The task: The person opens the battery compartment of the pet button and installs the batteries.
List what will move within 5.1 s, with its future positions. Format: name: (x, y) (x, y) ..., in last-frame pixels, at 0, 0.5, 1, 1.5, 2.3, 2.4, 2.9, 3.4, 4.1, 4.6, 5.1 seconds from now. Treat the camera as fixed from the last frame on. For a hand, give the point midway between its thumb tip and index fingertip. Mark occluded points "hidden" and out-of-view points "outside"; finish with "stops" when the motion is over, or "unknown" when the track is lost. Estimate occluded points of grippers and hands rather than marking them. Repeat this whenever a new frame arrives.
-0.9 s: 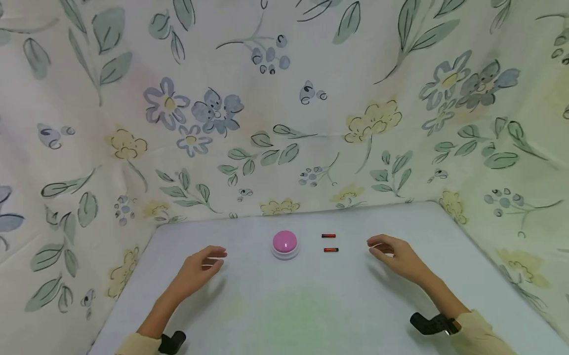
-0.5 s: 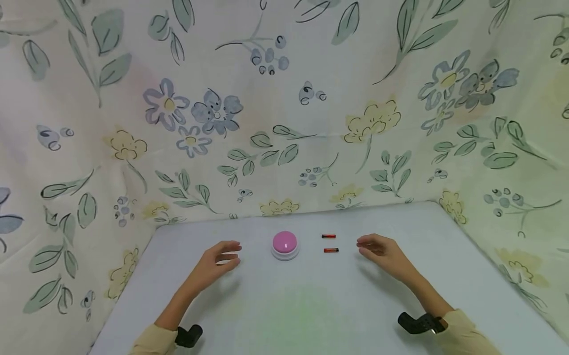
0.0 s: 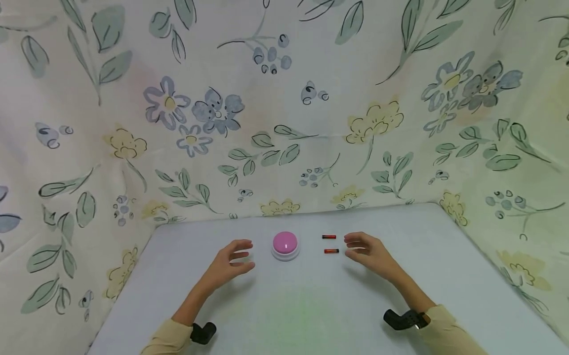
pink and white pet button: (285, 246) (285, 246) (285, 246) (285, 246) (285, 245) (285, 245) (285, 244) (286, 244) (290, 247) (297, 252) (300, 256)
left hand: (251, 255) (260, 252) (267, 248) (268, 247) (280, 245) (281, 245) (281, 244) (283, 243) (289, 247) (295, 250) (300, 255)
right hand: (346, 247) (332, 244) (316, 242) (302, 243) (290, 244) (289, 245) (289, 244) (291, 243) (297, 246) (303, 253) (306, 256)

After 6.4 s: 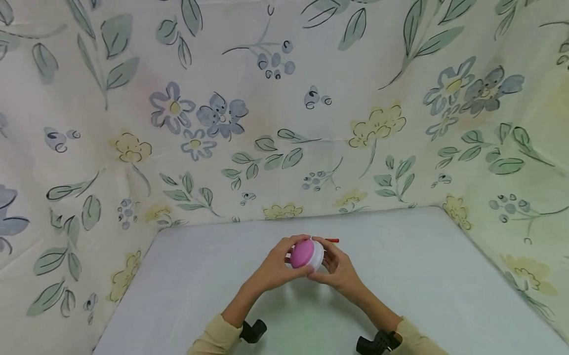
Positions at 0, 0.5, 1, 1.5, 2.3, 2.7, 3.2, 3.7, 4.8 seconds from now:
pink and white pet button: (307, 255) (307, 254) (305, 258) (309, 263) (305, 272) (305, 274) (303, 272) stops
white battery cover: hidden hidden hidden (313, 264) (305, 279) (305, 280) (304, 277) (304, 274) (303, 271)
left hand: (310, 254) (308, 253) (309, 257) (301, 263) (298, 275) (298, 276) (297, 275) (299, 273) (300, 270)
right hand: (311, 257) (309, 258) (310, 260) (310, 266) (313, 274) (314, 275) (312, 272) (306, 271) (302, 270)

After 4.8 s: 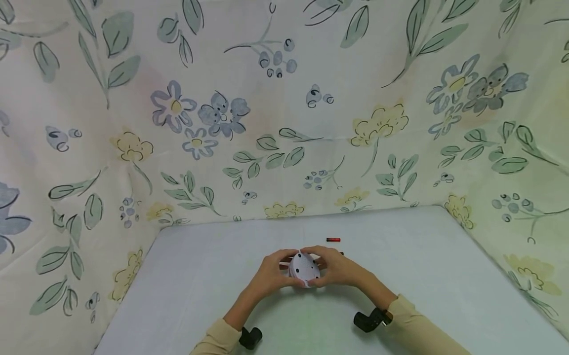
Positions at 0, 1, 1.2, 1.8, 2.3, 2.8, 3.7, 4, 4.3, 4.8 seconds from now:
white battery cover: (305, 270) (307, 269) (307, 269) (314, 268) (325, 276) (332, 280) stops
right hand: (304, 269) (304, 269) (305, 269) (306, 271) (311, 266) (324, 273) (326, 285) stops

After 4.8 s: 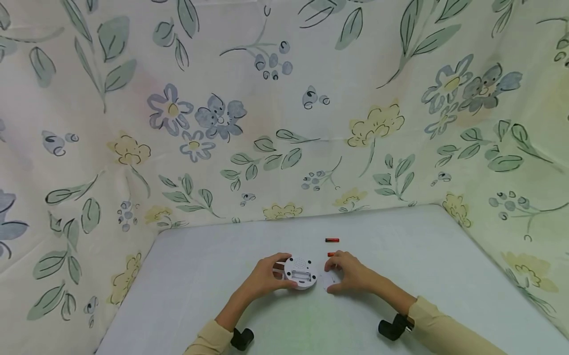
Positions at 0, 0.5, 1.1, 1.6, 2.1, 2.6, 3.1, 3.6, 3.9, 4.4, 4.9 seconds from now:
white battery cover: (331, 280) (331, 280) (332, 276) (332, 275) (333, 276) (334, 277) (334, 277) (334, 277) (337, 276) (343, 271) (352, 271)
right hand: (326, 283) (327, 284) (328, 279) (330, 277) (334, 275) (329, 280) (329, 281) (330, 280) (332, 282) (337, 275) (348, 273)

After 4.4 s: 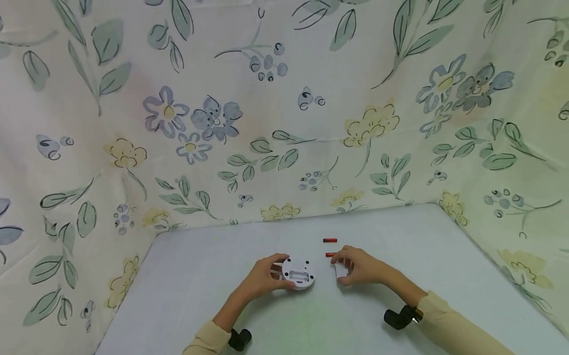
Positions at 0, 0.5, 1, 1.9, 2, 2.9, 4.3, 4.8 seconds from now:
white battery cover: (340, 271) (350, 271) (356, 279) stops
red and black battery: (330, 241) (330, 241) (330, 241) (330, 241) (330, 241) (332, 241) (315, 262) (308, 270)
right hand: (335, 275) (346, 273) (358, 280) (350, 249) (348, 246) (336, 244) (319, 266) (311, 271)

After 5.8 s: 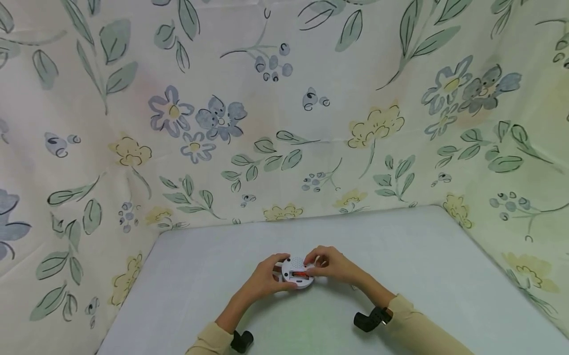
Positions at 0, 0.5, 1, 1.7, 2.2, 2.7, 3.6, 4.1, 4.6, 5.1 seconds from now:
red and black battery: (337, 255) (337, 255) (337, 255) (337, 255) (337, 255) (336, 254) (322, 260) (309, 264) (295, 271) (295, 274)
right hand: (305, 269) (303, 266) (301, 266) (335, 251) (336, 256) (337, 258) (322, 263) (309, 267) (296, 274) (295, 279)

